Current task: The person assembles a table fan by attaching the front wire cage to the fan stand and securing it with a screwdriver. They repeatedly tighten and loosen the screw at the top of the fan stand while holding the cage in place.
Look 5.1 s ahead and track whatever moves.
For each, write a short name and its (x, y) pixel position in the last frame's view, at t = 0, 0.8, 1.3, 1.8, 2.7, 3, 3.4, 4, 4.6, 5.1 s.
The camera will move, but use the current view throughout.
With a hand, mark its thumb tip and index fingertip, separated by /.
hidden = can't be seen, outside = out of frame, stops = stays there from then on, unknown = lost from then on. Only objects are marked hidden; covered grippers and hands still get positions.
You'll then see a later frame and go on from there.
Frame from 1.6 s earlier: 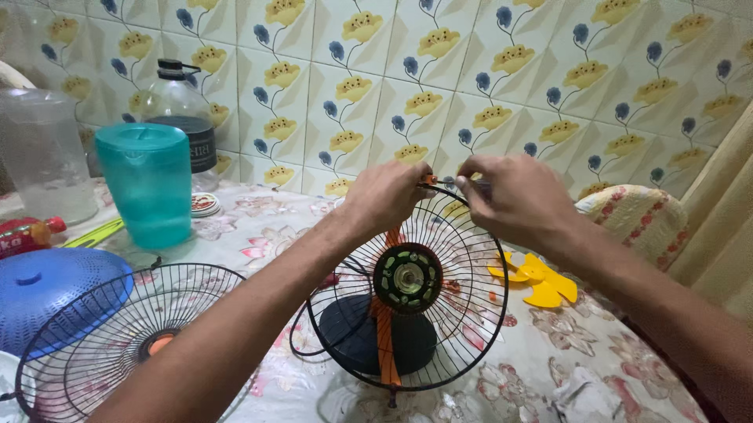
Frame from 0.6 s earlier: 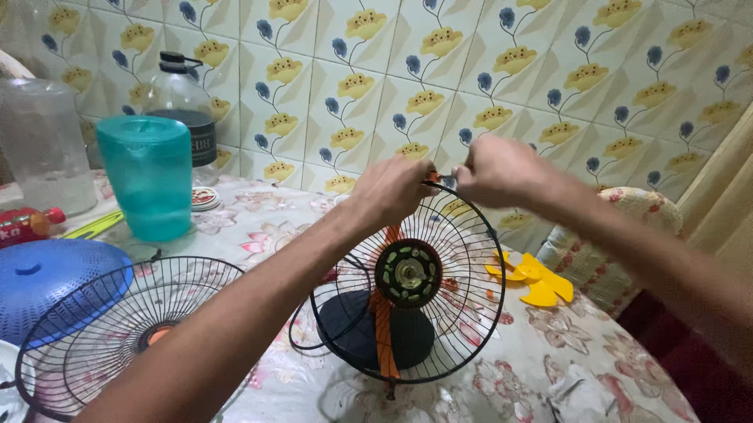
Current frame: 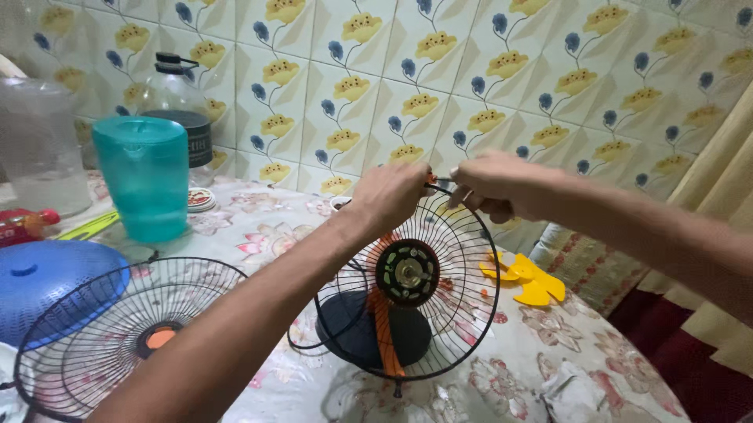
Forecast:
right hand: (448, 178)/(448, 204) (443, 191)/(455, 193) (456, 168)/(464, 198) (464, 186)/(470, 192) (451, 187)/(463, 208) (457, 191)/(455, 190) (459, 187)/(467, 187) (463, 172)/(438, 178) (432, 187)/(440, 181) (436, 189)/(431, 180)

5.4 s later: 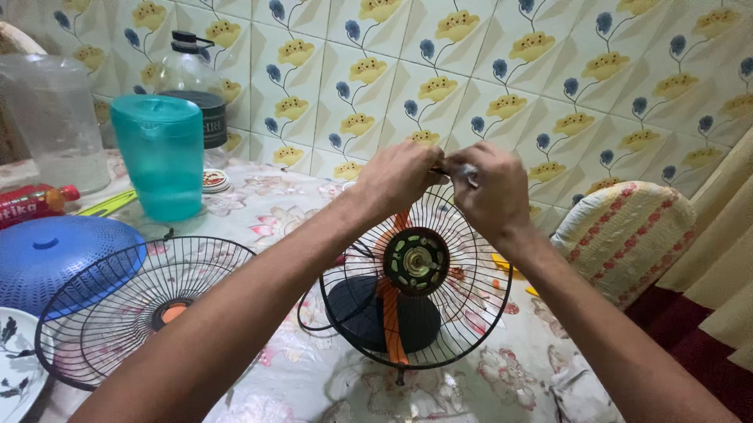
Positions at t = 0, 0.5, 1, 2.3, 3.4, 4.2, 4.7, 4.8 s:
small purple-handled screwdriver: (466, 173) (468, 160) (481, 150) (510, 342) (484, 170) (477, 168) (456, 159) (455, 159)
right hand: (449, 162)/(446, 160) (450, 167)/(448, 155) (455, 160)/(463, 147) (498, 361)/(503, 372) (471, 176)/(467, 169) (461, 173)/(460, 162) (473, 155)/(489, 173) (479, 154)/(491, 164)

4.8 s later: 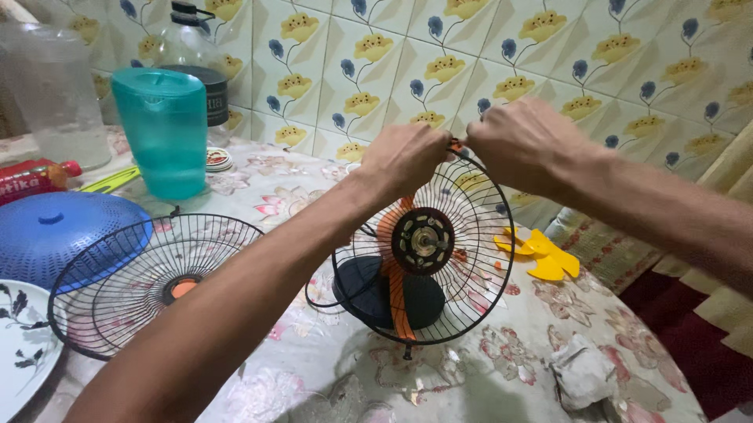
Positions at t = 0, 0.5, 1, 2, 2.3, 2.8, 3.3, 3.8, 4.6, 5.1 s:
right hand: (488, 135)/(499, 146) (475, 139)/(492, 160) (484, 146)/(503, 159) (476, 135)/(486, 158) (474, 142)/(480, 141) (483, 136)/(486, 148) (474, 140)/(486, 150) (474, 134)/(464, 137) (480, 128)/(466, 132) (476, 136)/(487, 140)

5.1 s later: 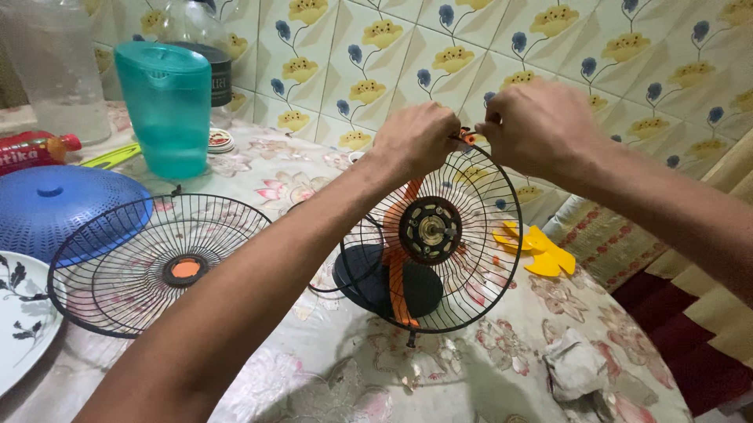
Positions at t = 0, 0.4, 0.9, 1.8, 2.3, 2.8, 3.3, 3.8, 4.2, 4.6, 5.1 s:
black wire fan cage with motor: (431, 230) (428, 229) (429, 232) (429, 231) (429, 232) (430, 232) (428, 231) (429, 232) (429, 232) (427, 231) (421, 243)
small purple-handled screwdriver: (473, 132) (483, 131) (484, 138) (485, 136) (481, 144) (510, 93) (498, 112) (473, 154) (475, 153) (523, 153) (541, 328)
small orange plastic clamp piece: (468, 139) (468, 139) (466, 137) (462, 135) (462, 132) (463, 132) (464, 132) (465, 132) (461, 132) (494, 130) (519, 351)
left hand: (464, 144)/(448, 143) (462, 144)/(449, 142) (464, 145)/(447, 141) (462, 146)/(447, 141) (456, 143)/(447, 142) (464, 149)/(448, 143) (460, 146)/(445, 143) (456, 143)/(445, 139) (453, 144)/(443, 139) (458, 146)/(449, 141) (449, 162)/(438, 98)
right hand: (485, 125)/(496, 130) (501, 130)/(496, 130) (461, 142)/(469, 135) (468, 132)/(469, 126) (470, 138)/(468, 127) (470, 132)/(472, 117) (463, 135)/(465, 123) (469, 139)/(471, 136) (474, 148)/(467, 130) (499, 133)/(497, 131) (526, 353)/(522, 352)

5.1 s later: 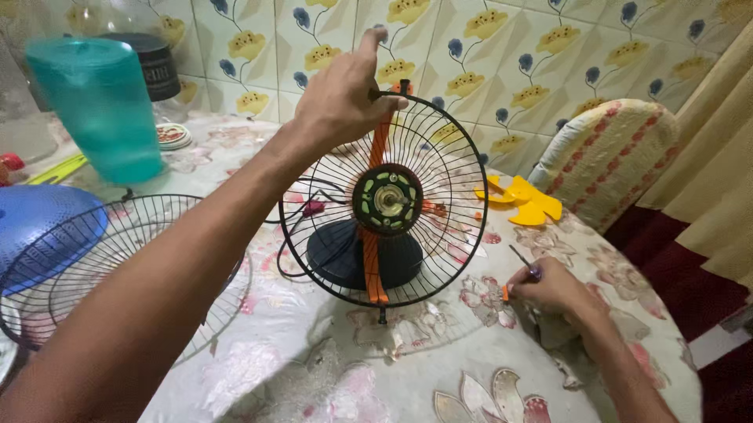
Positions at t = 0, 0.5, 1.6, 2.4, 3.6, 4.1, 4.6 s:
black wire fan cage with motor: (386, 200) (383, 185) (390, 162) (386, 167) (381, 147) (383, 151) (386, 160)
orange fan stand with black base: (366, 251) (366, 251) (366, 251) (366, 251) (361, 250) (355, 239) (355, 239)
small purple-handled screwdriver: (528, 266) (544, 257) (526, 213) (522, 112) hidden hidden hidden
left hand: (402, 106)/(377, 31) (378, 73)/(350, 19) (275, 185)/(280, 188) (284, 89)/(331, 136) (297, 96)/(318, 126) (304, 108)/(321, 128) (314, 114)/(332, 140)
right hand: (515, 292)/(512, 292) (508, 255)/(509, 257) (462, 205)/(492, 166) (490, 105)/(452, 92) (370, 277)/(377, 255) (347, 279)/(352, 245) (364, 286)/(362, 263)

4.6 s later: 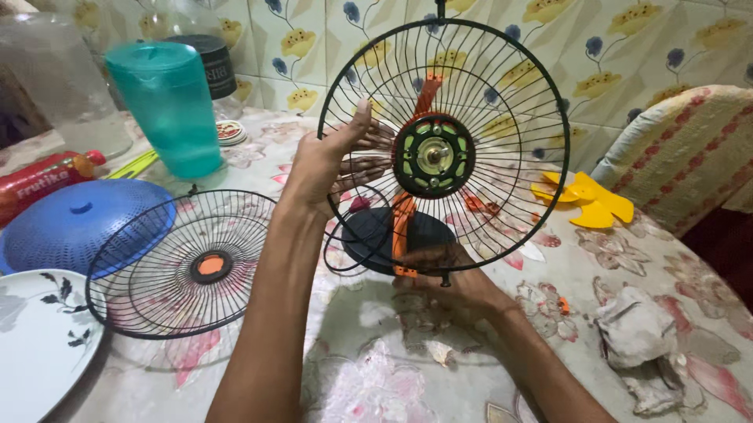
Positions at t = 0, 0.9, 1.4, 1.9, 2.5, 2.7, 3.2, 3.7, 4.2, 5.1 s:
black wire fan cage with motor: (435, 154) (434, 161) (429, 166) (425, 170) (421, 173) (421, 171) (421, 171) (421, 173) (422, 175) (432, 82)
orange fan stand with black base: (399, 239) (398, 238) (398, 235) (402, 230) (403, 231) (403, 229) (401, 232) (401, 231) (401, 232) (389, 222)
left hand: (365, 107)/(381, 135) (368, 103)/(378, 129) (370, 104)/(382, 131) (369, 117)/(375, 138) (363, 118)/(368, 145) (364, 112)/(370, 142) (366, 111)/(370, 141) (364, 111)/(371, 143) (364, 120)/(373, 140) (342, 114)/(373, 109)
right hand: (406, 287)/(404, 264) (420, 291)/(406, 273) (434, 289)/(416, 272) (432, 286)/(426, 266) (432, 290)/(422, 271) (434, 289)/(427, 266) (435, 288)/(440, 262) (429, 289)/(422, 264) (437, 291)/(426, 264) (513, 135)/(475, 125)

